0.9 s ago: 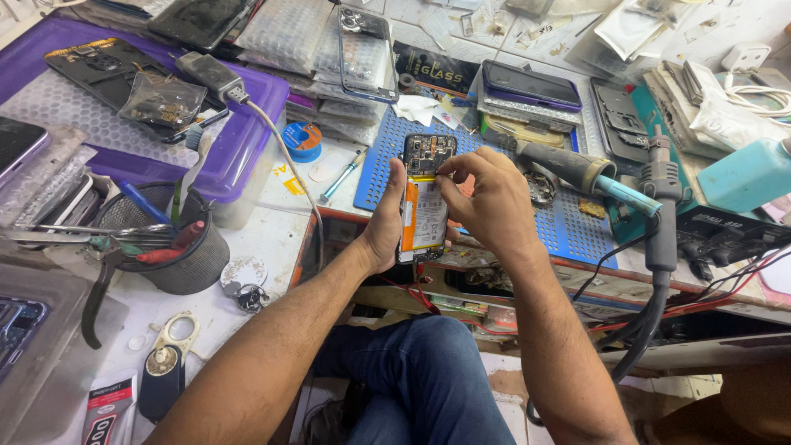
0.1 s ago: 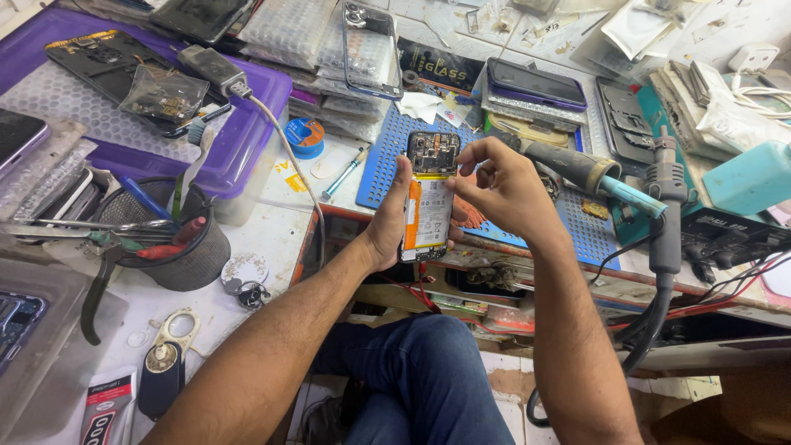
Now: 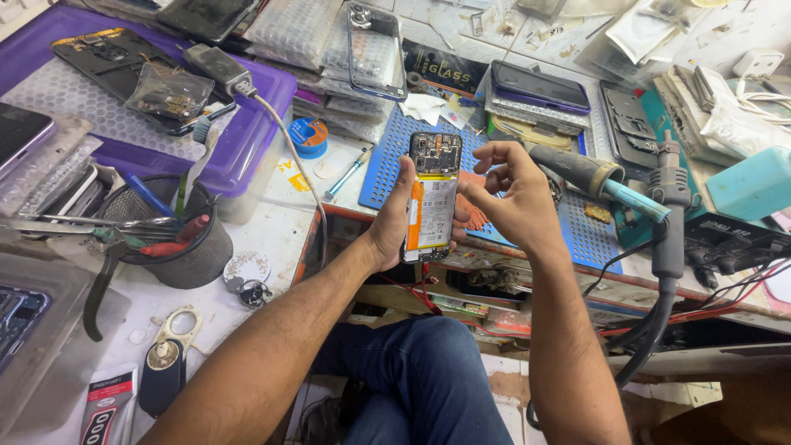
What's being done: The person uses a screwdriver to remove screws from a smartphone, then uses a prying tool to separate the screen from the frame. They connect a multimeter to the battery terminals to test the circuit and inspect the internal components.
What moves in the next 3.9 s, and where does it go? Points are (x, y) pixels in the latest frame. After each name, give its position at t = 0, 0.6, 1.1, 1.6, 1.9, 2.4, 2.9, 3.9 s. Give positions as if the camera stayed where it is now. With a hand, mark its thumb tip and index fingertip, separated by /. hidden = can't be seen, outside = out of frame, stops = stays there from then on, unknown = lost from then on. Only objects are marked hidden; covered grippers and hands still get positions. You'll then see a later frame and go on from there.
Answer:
right hand: (458, 183)/(475, 155) (466, 174)/(461, 164) (470, 180)/(466, 165) (469, 172)/(460, 176) (479, 173)/(466, 172) (467, 172)/(461, 177) (488, 176)/(471, 179) (420, 205)/(432, 188)

